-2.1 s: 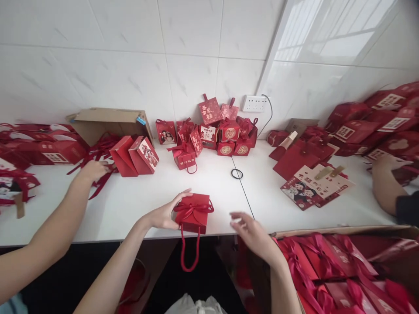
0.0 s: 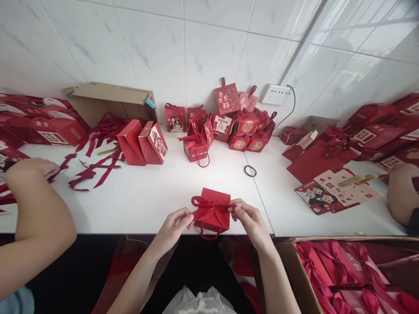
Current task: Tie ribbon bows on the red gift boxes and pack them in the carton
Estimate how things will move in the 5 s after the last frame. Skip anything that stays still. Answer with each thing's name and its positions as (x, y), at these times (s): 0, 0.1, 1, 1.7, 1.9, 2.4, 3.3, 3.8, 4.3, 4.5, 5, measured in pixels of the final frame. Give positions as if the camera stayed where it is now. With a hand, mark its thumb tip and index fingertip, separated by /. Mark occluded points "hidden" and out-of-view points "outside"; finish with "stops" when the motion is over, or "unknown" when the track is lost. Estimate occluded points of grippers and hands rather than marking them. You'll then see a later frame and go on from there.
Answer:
red gift box with ribbon bow: (213, 211) (214, 211) (214, 211) (214, 212) (213, 212) (213, 211) (212, 229) (217, 226) (203, 205) (204, 202) (211, 219)
left hand: (193, 214)/(188, 227) (193, 213)/(189, 226) (191, 215)/(188, 228) (193, 216)/(191, 229) (194, 214)/(190, 229) (191, 211)/(186, 224) (204, 131)/(213, 143) (226, 127)/(236, 119) (182, 159)/(183, 151) (201, 188)/(203, 183) (198, 213)/(186, 222)
right hand: (235, 206)/(229, 215) (238, 207)/(228, 219) (242, 200)/(235, 211) (230, 210)/(231, 217) (235, 203)/(236, 219) (231, 206)/(233, 216) (261, 144)/(255, 153) (252, 118)/(244, 131) (298, 184)/(278, 205) (215, 203)/(216, 198) (228, 205)/(226, 209)

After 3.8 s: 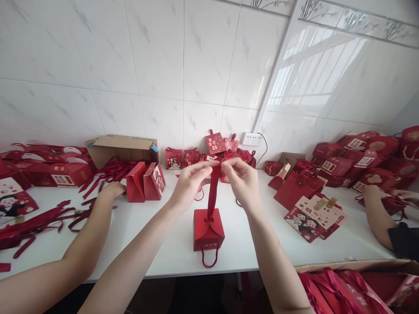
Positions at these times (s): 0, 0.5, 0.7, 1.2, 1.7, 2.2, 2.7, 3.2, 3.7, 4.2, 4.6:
red gift box with ribbon bow: (208, 229) (200, 228) (201, 231) (208, 248) (208, 247) (208, 245) (208, 244) (207, 246) (207, 247) (206, 245) (204, 245)
left hand: (211, 168)/(218, 163) (182, 192)/(183, 185) (198, 219)/(200, 215) (196, 242)/(185, 255) (198, 250)/(187, 257) (197, 240)/(185, 249) (195, 234)/(183, 245) (192, 242)/(185, 257) (190, 240)/(185, 255) (192, 242)/(200, 240) (198, 237)/(197, 244)
right hand: (226, 163)/(223, 170) (264, 204)/(257, 224) (211, 232)/(212, 227) (223, 235)/(222, 239) (224, 233)/(221, 238) (223, 231)/(226, 242) (224, 230)/(231, 249) (224, 237)/(230, 250) (228, 241)/(232, 256) (210, 230)/(205, 236) (210, 238)/(201, 236)

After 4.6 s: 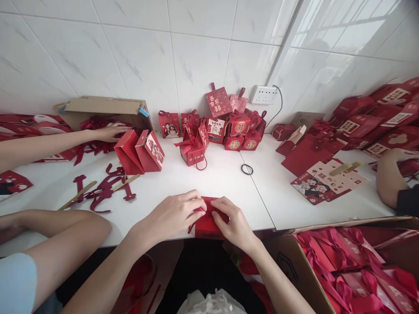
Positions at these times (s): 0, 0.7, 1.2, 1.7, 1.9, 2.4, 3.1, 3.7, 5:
left hand: (202, 211)/(202, 217) (213, 199)/(218, 203) (207, 204)/(207, 206) (213, 209)/(215, 215) (210, 203)/(214, 217) (204, 200)/(211, 214) (201, 219)/(204, 219) (202, 222)/(203, 223) (195, 211)/(190, 219)
right hand: (216, 211)/(206, 209) (215, 209)/(210, 212) (215, 206)/(219, 208) (217, 204)/(218, 208) (220, 203)/(219, 206) (224, 210)/(217, 214) (234, 217)/(229, 214) (221, 216)/(230, 227) (234, 206)/(233, 218)

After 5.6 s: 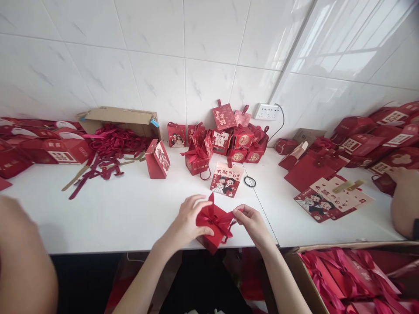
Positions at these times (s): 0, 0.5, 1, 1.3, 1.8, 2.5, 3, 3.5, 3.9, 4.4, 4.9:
red gift box with ribbon bow: (213, 227) (202, 217) (204, 219) stops
left hand: (211, 227)/(210, 204) (202, 215)/(203, 203) (189, 206)/(192, 199) (187, 214)/(184, 212) (195, 216)/(193, 221) (192, 212)/(193, 213) (202, 212)/(199, 221) (198, 207)/(195, 213) (194, 209)/(193, 211) (190, 208)/(185, 219) (194, 207)/(193, 216)
right hand: (232, 210)/(234, 217) (218, 228)/(219, 238) (220, 266)/(227, 277) (221, 215)/(224, 225) (209, 236)/(205, 234) (208, 236)/(205, 232) (208, 237)/(205, 234) (208, 237)/(205, 233) (209, 241)/(209, 237) (231, 198)/(234, 212) (217, 205)/(225, 215)

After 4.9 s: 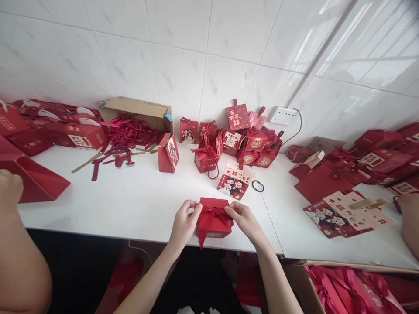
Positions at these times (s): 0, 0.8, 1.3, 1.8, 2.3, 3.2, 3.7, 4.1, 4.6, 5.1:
red gift box with ribbon bow: (213, 218) (217, 222) (264, 239) outside hidden hidden hidden hidden hidden hidden
bride-and-groom gift box with gold loop: (333, 215) (333, 215) (333, 215) (333, 215) (333, 215) (333, 215) (333, 215) (333, 215) (332, 210) (274, 246)
left hand: (202, 204)/(199, 213) (203, 204)/(202, 210) (243, 220)/(240, 219) (261, 207)/(258, 206) (254, 207)/(250, 204) (253, 208)/(250, 206) (254, 208)/(251, 209) (254, 209)/(251, 211) (256, 210)/(252, 215) (306, 225)/(306, 215)
right hand: (225, 205)/(232, 216) (219, 241)/(231, 201) (262, 258)/(306, 225) outside unknown

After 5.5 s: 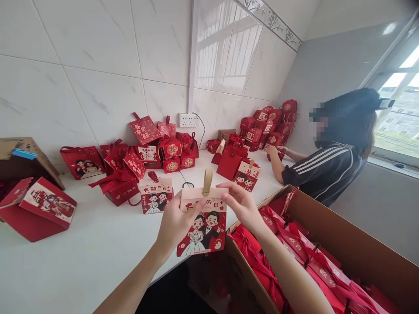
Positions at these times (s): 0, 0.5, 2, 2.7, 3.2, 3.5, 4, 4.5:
bride-and-groom gift box with gold loop: (203, 222) (218, 233) (302, 203) (307, 210) (308, 207) stops
cartoon couple gift box with gold loop: (247, 176) (247, 176) (247, 176) (247, 176) (247, 176) (247, 176) (230, 188) (242, 205)
left hand: (204, 200)/(199, 193) (212, 201)/(210, 201) (274, 211)/(261, 186) (213, 205)/(211, 205) (214, 209)/(216, 212) (214, 208)/(216, 211) (203, 187)/(203, 187) (240, 190)/(234, 185)
right hand: (223, 192)/(216, 190) (220, 195)/(227, 201) (287, 197)/(278, 199) (307, 211)/(313, 212) (293, 213)/(295, 214) (283, 197)/(288, 201) (245, 172)/(242, 175) (272, 169)/(252, 174)

